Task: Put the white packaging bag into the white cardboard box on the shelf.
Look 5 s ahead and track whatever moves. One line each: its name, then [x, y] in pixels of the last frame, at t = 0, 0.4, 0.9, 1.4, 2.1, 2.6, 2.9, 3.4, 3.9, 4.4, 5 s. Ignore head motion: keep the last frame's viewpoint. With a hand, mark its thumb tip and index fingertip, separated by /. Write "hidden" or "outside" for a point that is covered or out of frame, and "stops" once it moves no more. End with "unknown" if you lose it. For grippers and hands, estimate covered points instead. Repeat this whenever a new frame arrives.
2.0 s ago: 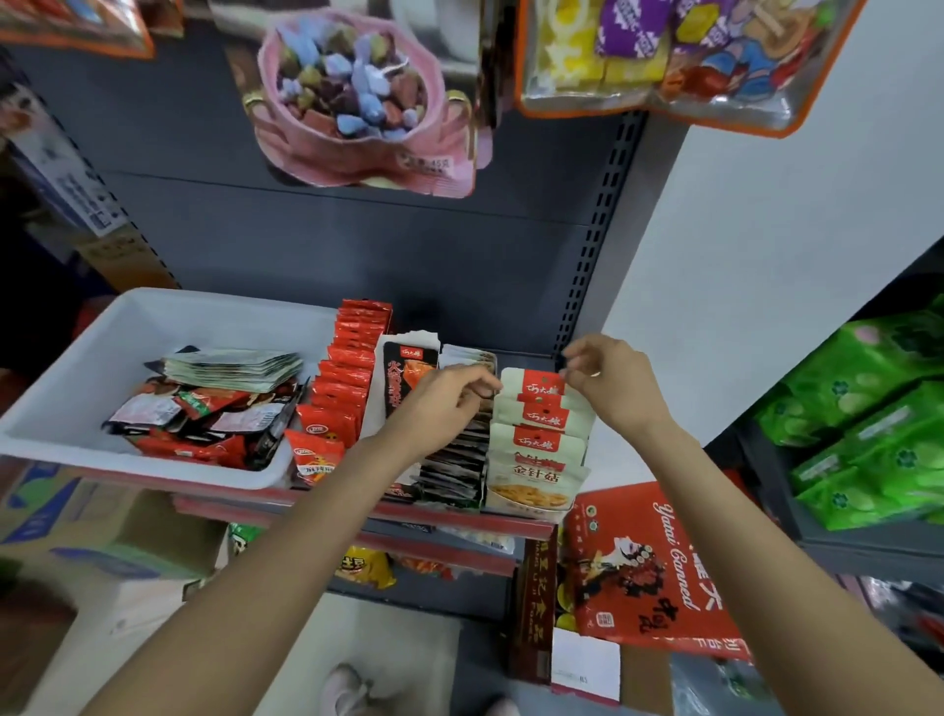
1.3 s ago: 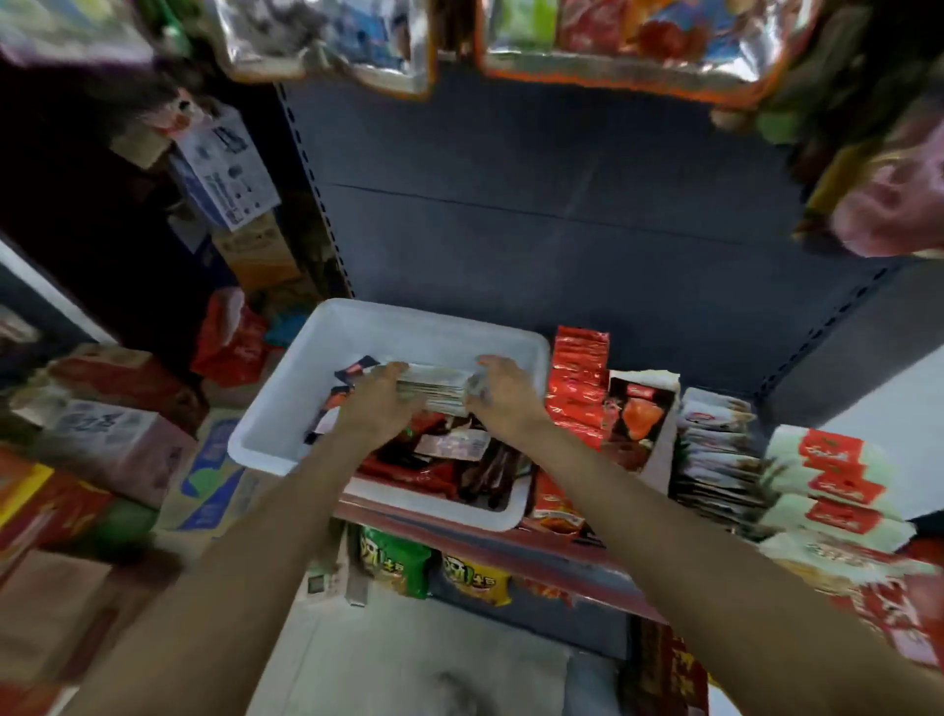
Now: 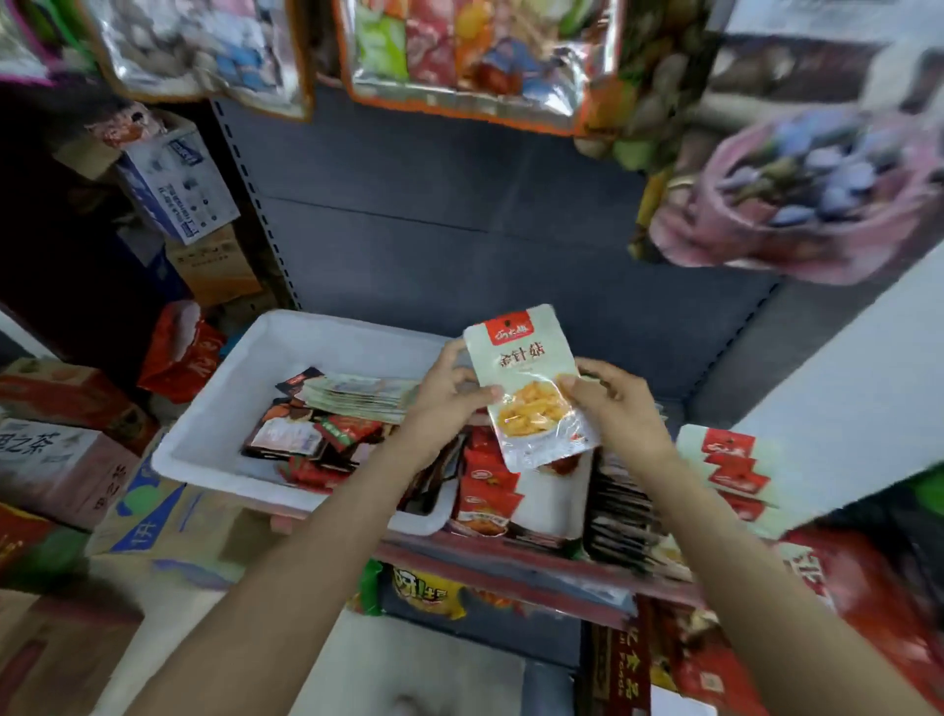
white enoki mushroom snack packet: [528, 387] [815, 367] [760, 430] [740, 450] [739, 454] [739, 454] [739, 454] [739, 454] hidden hidden hidden
white enoki mushroom snack packet: [361, 391] [361, 391] [361, 391] [361, 391] [361, 391] [361, 391] [360, 388] [409, 366] [717, 369] [740, 437] [716, 456]
left hand: [503, 392]/[485, 345] [662, 436]/[690, 422] [681, 464]/[721, 464] [685, 456]/[728, 458] [497, 392]/[503, 388] [343, 406]/[340, 371] [328, 389]/[324, 369] [383, 365]/[366, 341] [632, 390]/[632, 372] [717, 419]/[722, 416] [720, 433]/[725, 434]
right hand: [559, 377]/[555, 367] [853, 397]/[853, 385] [801, 459]/[801, 448] [796, 430]/[787, 420] [577, 406]/[560, 402] [375, 411]/[402, 370] [388, 402]/[386, 403] [449, 368]/[436, 370] [746, 397]/[752, 391] [794, 442]/[802, 427] [790, 453]/[787, 453]

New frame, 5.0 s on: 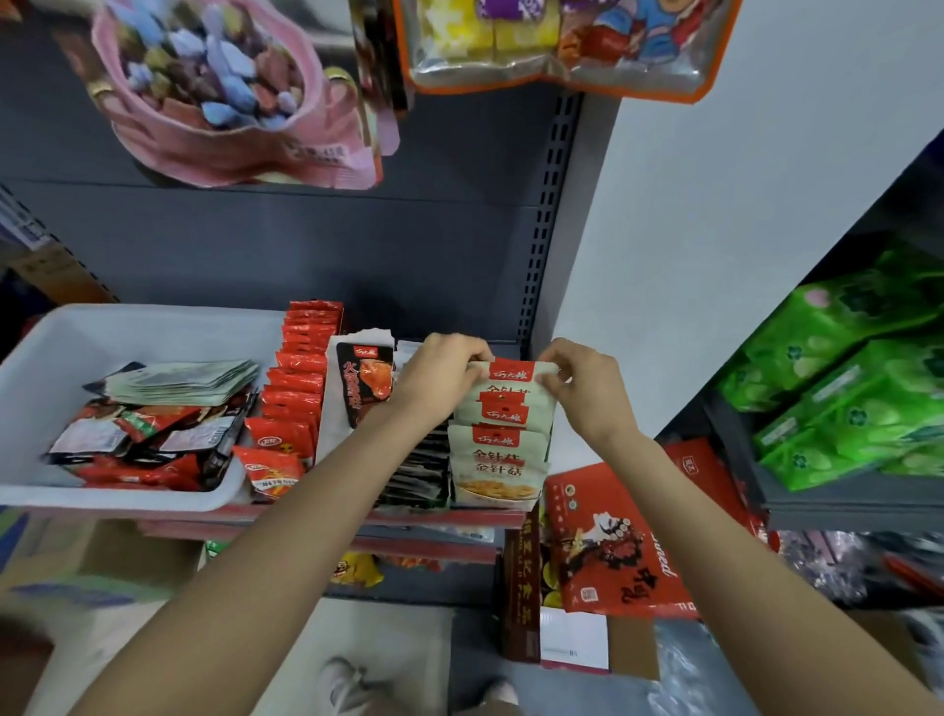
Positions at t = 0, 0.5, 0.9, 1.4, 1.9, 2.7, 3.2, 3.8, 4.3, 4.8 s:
white enoki mushroom snack packet: [510, 387] [548, 383] [548, 383] [548, 383] [548, 383] hidden hidden hidden hidden hidden
white enoki mushroom snack packet: [183, 376] [183, 376] [183, 376] [162, 375] [165, 350] [494, 335] [510, 385] [531, 386] stops
left hand: [482, 364]/[491, 363] [381, 356]/[386, 340] [154, 374]/[154, 358] [106, 374]/[113, 364] [128, 369]/[107, 324] [446, 341]/[430, 280] [469, 363]/[480, 354] [354, 363]/[366, 350] [129, 385]/[131, 367] [104, 363]/[122, 372]
right hand: [544, 372]/[538, 372] [418, 358]/[416, 343] [196, 382]/[215, 344] [190, 385]/[189, 382] [184, 370]/[176, 370] [518, 353]/[516, 346] [546, 376]/[540, 378] [405, 368]/[402, 352] [176, 384]/[199, 346] [196, 389]/[190, 378]

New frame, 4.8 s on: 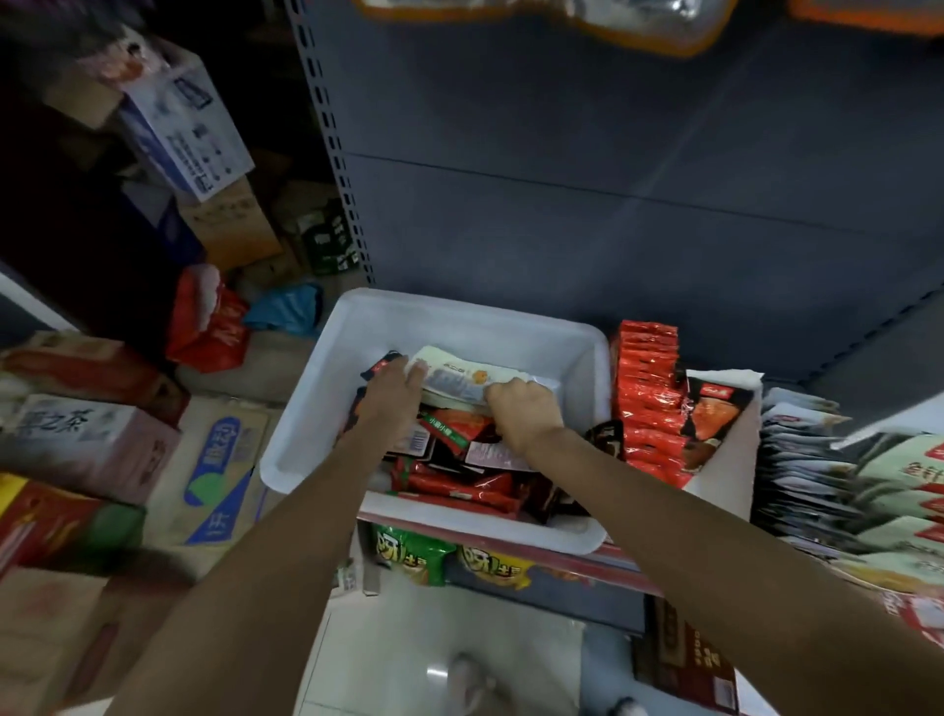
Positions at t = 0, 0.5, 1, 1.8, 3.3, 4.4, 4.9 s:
white enoki mushroom snack packet: [469, 379] [534, 353] [900, 379] outside [915, 466] hidden hidden
white enoki mushroom snack packet: hidden hidden [478, 385] [478, 385] [461, 382] [842, 365] [907, 457]
left hand: [415, 361]/[413, 368] [514, 366]/[495, 341] [864, 399]/[844, 336] [932, 449]/outside [447, 430]/[407, 376] [863, 410]/[828, 344] outside/[938, 401]
right hand: [511, 402]/[493, 387] [595, 374]/[581, 385] outside outside [480, 413]/[480, 376] outside outside

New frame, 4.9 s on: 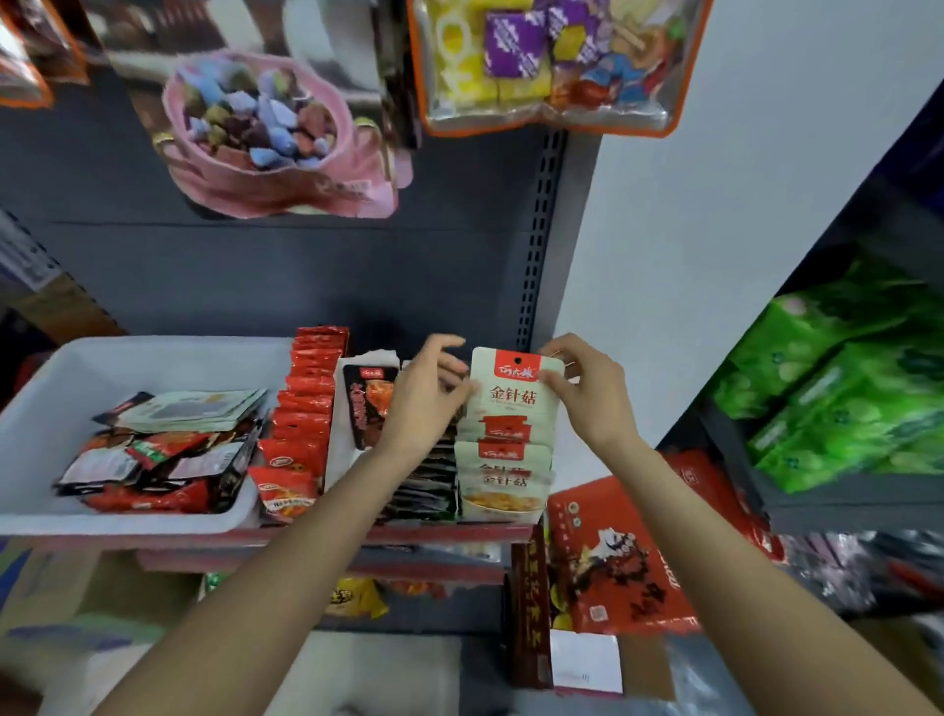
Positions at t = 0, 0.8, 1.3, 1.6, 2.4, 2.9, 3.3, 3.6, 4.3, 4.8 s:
white enoki mushroom snack packet: [513, 399] [549, 406] [549, 406] [549, 406] [549, 406] hidden hidden hidden hidden hidden
white enoki mushroom snack packet: [192, 407] [192, 407] [192, 407] [192, 407] [198, 376] [411, 335] [507, 372] [508, 397] [485, 405] [485, 405]
left hand: [479, 382]/[465, 345] [411, 378]/[413, 356] [129, 417]/[131, 403] [130, 448]/[115, 419] [154, 394]/[131, 360] [378, 355]/[355, 307] [473, 380]/[461, 369] [488, 379]/[490, 338] [430, 365]/[432, 341] [168, 411]/[156, 406]
right hand: [543, 369]/[539, 357] [431, 379]/[423, 357] [196, 412]/[201, 392] [176, 434]/[202, 389] [210, 390]/[196, 373] [431, 353]/[429, 319] [538, 391]/[538, 370] [546, 376]/[535, 357] [464, 373]/[455, 349] [213, 407]/[216, 385]

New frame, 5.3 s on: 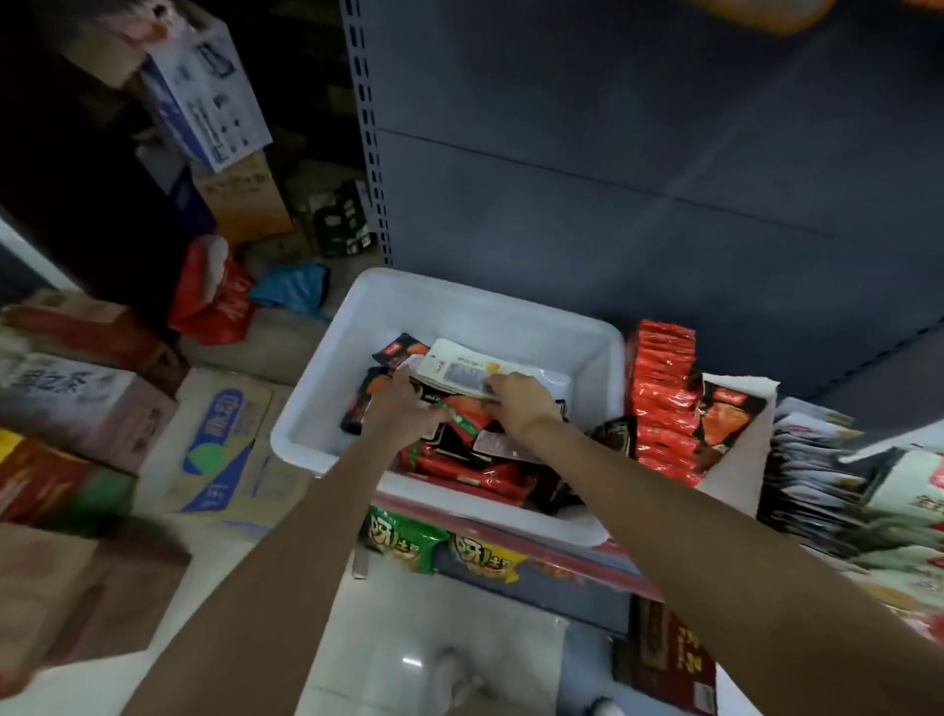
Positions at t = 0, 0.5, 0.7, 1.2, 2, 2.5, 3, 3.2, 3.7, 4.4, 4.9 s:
white enoki mushroom snack packet: [475, 371] [498, 364] [579, 373] outside outside outside outside outside outside outside hidden
white enoki mushroom snack packet: hidden hidden [472, 370] [472, 370] [472, 370] [472, 370] [472, 370] [472, 370] [474, 369] [672, 358] outside
left hand: [452, 415]/[419, 371] [490, 377]/[474, 355] [558, 373]/[544, 345] [924, 431]/[926, 391] outside [929, 448]/[940, 419] [500, 379]/[482, 358] [458, 397]/[437, 366] [433, 386]/[434, 361] [674, 385]/[657, 341] outside
right hand: [494, 397]/[491, 389] [547, 378]/[526, 379] [614, 379]/[610, 360] outside outside outside [568, 407]/[570, 374] [494, 398]/[520, 349] [511, 403]/[500, 391] [737, 400]/[735, 382] outside

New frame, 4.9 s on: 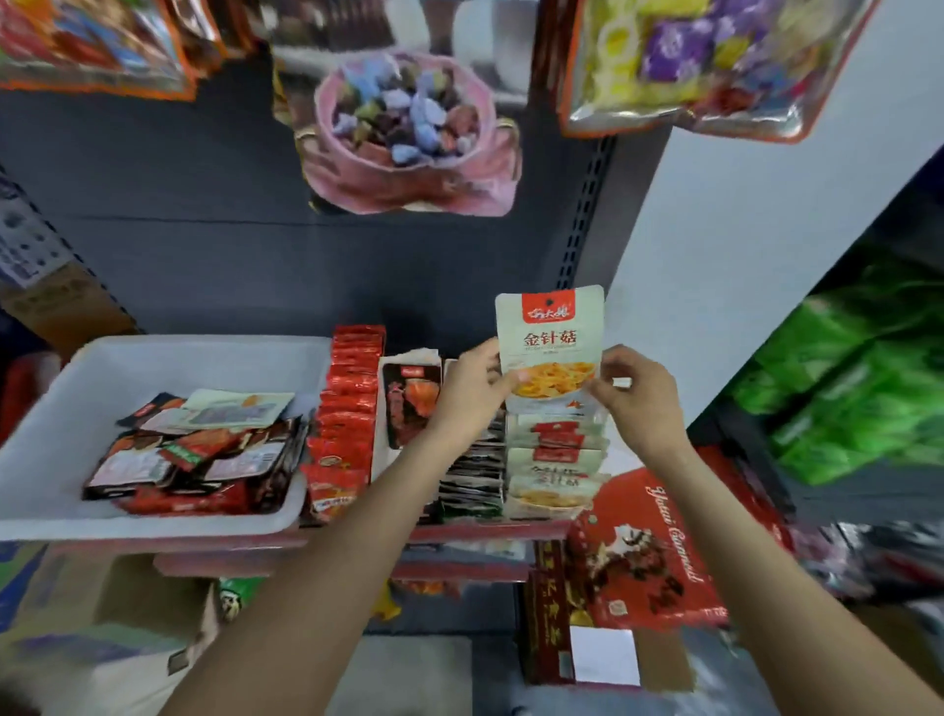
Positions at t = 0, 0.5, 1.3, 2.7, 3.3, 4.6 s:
white enoki mushroom snack packet: [550, 350] [563, 399] [569, 409] [569, 409] [569, 409] hidden
white enoki mushroom snack packet: [232, 409] [232, 409] [232, 409] [220, 385] [500, 321] [554, 411]
left hand: [528, 370]/[527, 339] [538, 378]/[551, 354] [425, 372]/[418, 350] [187, 410]/[162, 373] [469, 342]/[434, 282] [523, 386]/[527, 372]
right hand: [585, 378]/[586, 374] [598, 394]/[608, 374] [470, 374]/[463, 358] [246, 403]/[232, 400] [538, 340]/[530, 332] [562, 384]/[554, 366]

